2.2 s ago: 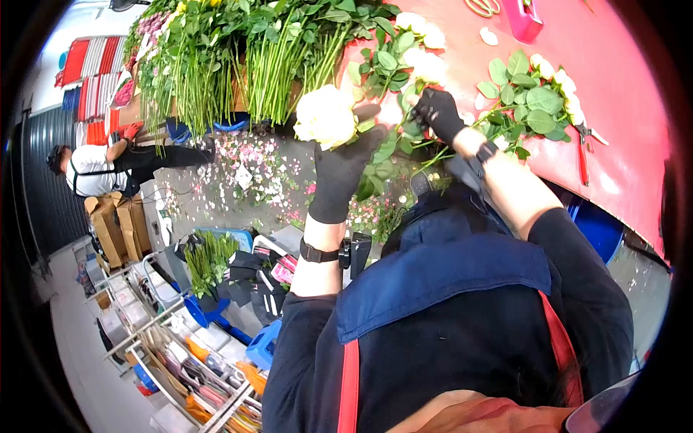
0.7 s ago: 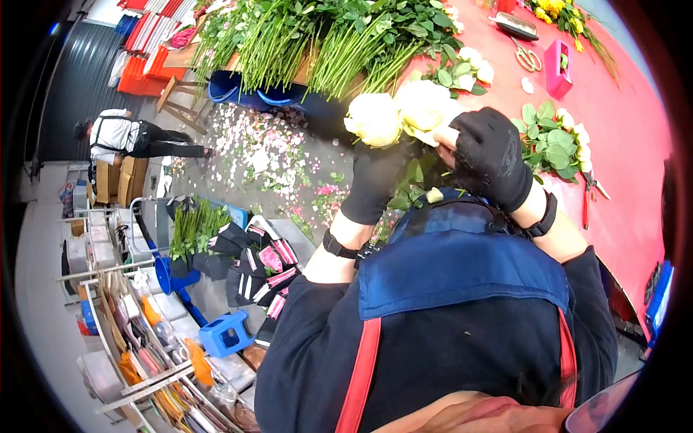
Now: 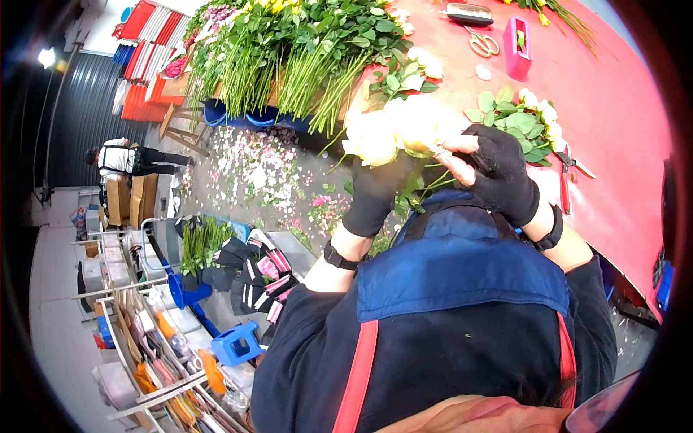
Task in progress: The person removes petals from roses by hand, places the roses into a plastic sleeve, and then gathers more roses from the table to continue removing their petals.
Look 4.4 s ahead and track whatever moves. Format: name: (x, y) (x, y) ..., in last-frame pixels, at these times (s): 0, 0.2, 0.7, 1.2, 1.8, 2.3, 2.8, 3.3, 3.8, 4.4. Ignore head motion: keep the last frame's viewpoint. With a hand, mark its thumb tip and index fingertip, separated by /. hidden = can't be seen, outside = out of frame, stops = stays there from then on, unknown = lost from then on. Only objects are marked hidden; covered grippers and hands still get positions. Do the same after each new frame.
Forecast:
cream rose: (370, 139) (383, 146) (405, 167) (416, 156) (421, 162) (426, 158) (425, 152) (427, 151) (425, 151) (430, 166)
cream rose: (420, 124) (436, 130) (463, 158) (471, 144) (476, 148) (474, 147) (472, 147) (469, 140) (469, 141) (463, 144)
left hand: (408, 159)/(402, 137) (421, 163)/(421, 142) (442, 172)/(441, 156) (458, 168)/(457, 145) (454, 177)/(453, 154) (456, 178)/(447, 153) (449, 178)/(451, 166) (453, 175)/(455, 163) (448, 171)/(451, 164) (452, 174)/(445, 154)
right hand: (448, 160)/(445, 146) (470, 161)/(472, 150) (493, 165)/(491, 146) (503, 154)/(504, 151) (511, 147)/(513, 144) (499, 166)/(506, 163) (496, 169)/(500, 166) (487, 158)/(491, 145) (490, 158)/(499, 150) (506, 155)/(503, 146)

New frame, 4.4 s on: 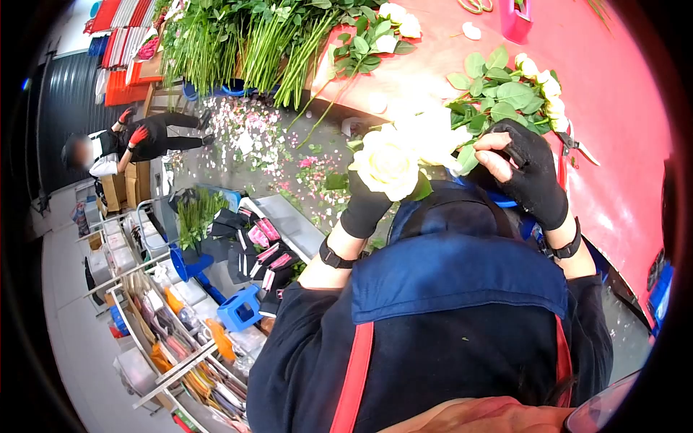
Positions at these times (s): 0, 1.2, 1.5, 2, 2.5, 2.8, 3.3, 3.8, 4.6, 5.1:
cream rose: (386, 162) (379, 137) (376, 140) (386, 155) (353, 139) (355, 141) (367, 143) (366, 148) (370, 142) (374, 143)
cream rose: (430, 134) (421, 119) (422, 122) (411, 116) (400, 115) (403, 119) (412, 124) (410, 124) (411, 117) (419, 120)
left hand: (414, 170)/(405, 147) (406, 149)/(401, 133) (405, 151)/(403, 134) (414, 153)/(392, 130) (398, 154)/(384, 137) (391, 162)/(395, 143) (406, 162)/(406, 146) (398, 151)/(402, 134) (408, 154)/(410, 139) (409, 152)/(409, 138)
right hand: (482, 157)/(479, 146) (434, 150)/(445, 143) (450, 165)/(457, 156) (430, 147)/(439, 141) (435, 192)/(440, 179) (443, 137)/(444, 129) (443, 157)/(450, 151) (455, 136)/(447, 120) (442, 133)/(436, 123) (450, 130)/(447, 119)

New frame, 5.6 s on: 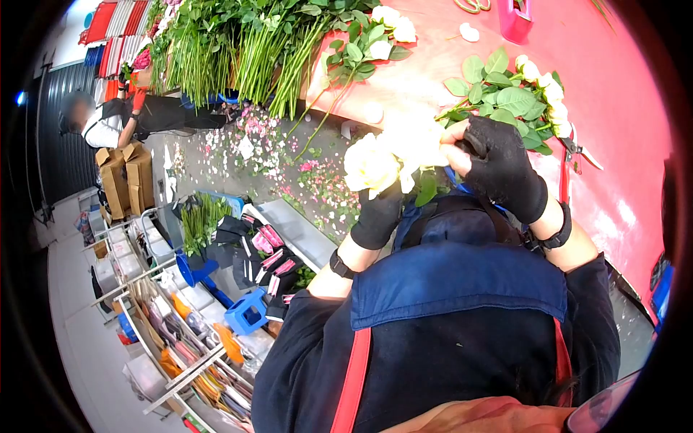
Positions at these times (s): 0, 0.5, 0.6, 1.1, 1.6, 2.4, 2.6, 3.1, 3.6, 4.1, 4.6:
right hand: (450, 154)/(452, 144) (448, 156)/(457, 147) (449, 155)/(456, 147) (444, 152)/(454, 145) (441, 148)/(445, 141) (453, 155)/(448, 150) (468, 167)/(467, 156) (442, 157)/(447, 144) (449, 151)/(449, 149) (468, 209)/(469, 184) (451, 157)/(452, 146)

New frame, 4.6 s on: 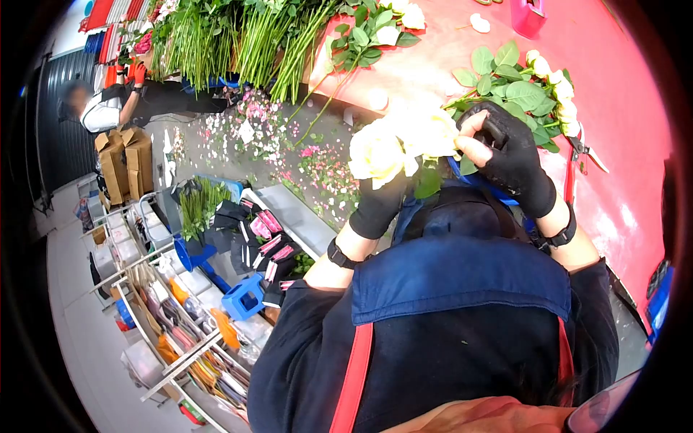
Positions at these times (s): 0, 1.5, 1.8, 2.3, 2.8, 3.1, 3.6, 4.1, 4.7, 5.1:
cream rose: (377, 154) (402, 148) (401, 161) (390, 116) (389, 98) (327, 89) (423, 123) (435, 124) (465, 108) (438, 83)
cream rose: (429, 131) (450, 131) (512, 104) (540, 86) (501, 81) (554, 61) stops
left hand: (413, 162)/(415, 143) (428, 157)/(424, 133) (425, 164)/(419, 138) (435, 144)/(434, 127) (435, 128)/(439, 125) (375, 113)/(385, 113) (443, 151)/(445, 131) (431, 158)/(432, 140) (456, 152)/(458, 133) (432, 125)/(440, 119)
right hand: (461, 148)/(462, 137) (435, 162)/(430, 142) (503, 118)/(498, 112) (529, 106)/(528, 88) (491, 104)/(487, 97) (554, 80)/(544, 71) (445, 145)/(455, 131) (473, 142)/(475, 132) (502, 139)/(505, 138) (511, 126)/(514, 124)

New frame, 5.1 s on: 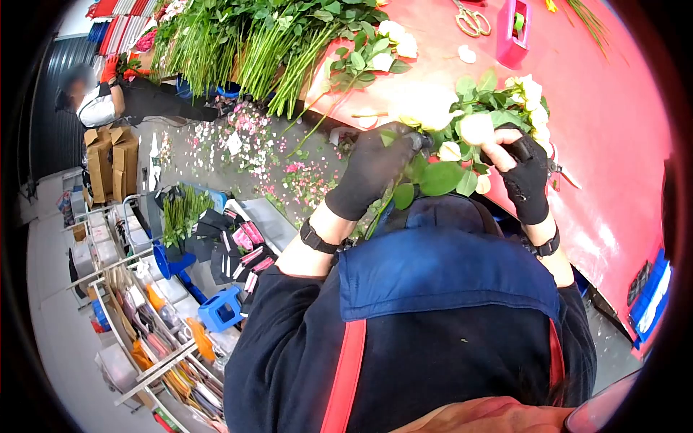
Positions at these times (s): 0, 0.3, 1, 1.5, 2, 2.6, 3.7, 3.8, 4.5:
cream rose: (424, 108) (396, 102) (412, 109) (409, 90) (421, 109) (439, 90) (494, 60) (496, 61) (488, 63)
left hand: (417, 143)/(424, 138) (386, 138)/(384, 132) (396, 141)/(403, 132) (401, 127)/(398, 116) (408, 129)/(412, 127) (417, 120)/(429, 107) (436, 144)/(432, 125) (447, 135)/(444, 117) (446, 152)/(448, 133)
right hand: (484, 146)/(487, 144) (450, 158)/(450, 148) (438, 129)/(440, 128) (461, 131)/(462, 121) (431, 135)/(441, 132) (473, 140)/(479, 137) (467, 147)/(474, 130) (464, 164)/(466, 150) (456, 150)/(456, 145)

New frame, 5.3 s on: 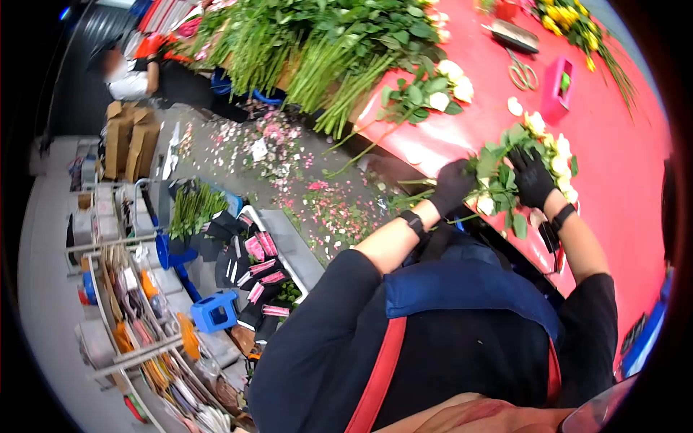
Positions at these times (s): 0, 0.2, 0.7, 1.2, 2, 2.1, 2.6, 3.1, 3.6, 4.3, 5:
cream rose: (461, 88) (461, 88) (461, 88) (504, 80) (492, 88) (483, 92) (457, 155) (454, 159) (428, 175) (564, 144) (564, 136)
cream rose: (449, 71) (449, 71) (451, 73) (471, 88) (471, 91) (471, 91) (471, 91) (471, 91) (471, 91) (470, 87) (476, 104)
left hand: (474, 176)/(472, 167) (430, 161)/(426, 154) (386, 145)/(369, 124) (424, 174)/(425, 169) (427, 209)/(432, 215) (422, 216)/(426, 223) (447, 188)/(443, 163) (448, 185)/(449, 170) (423, 191)/(426, 168) (445, 113)/(435, 104) (446, 151)/(450, 150)
right hand: (520, 195)/(508, 159) (521, 199)/(510, 159) (526, 186)/(516, 159) (463, 151)/(463, 146) (439, 192)/(447, 192) (450, 166)/(454, 182) (439, 201)/(433, 180) (467, 184)/(475, 179) (465, 205)/(465, 187) (561, 155)/(568, 151) (475, 135)/(466, 131)

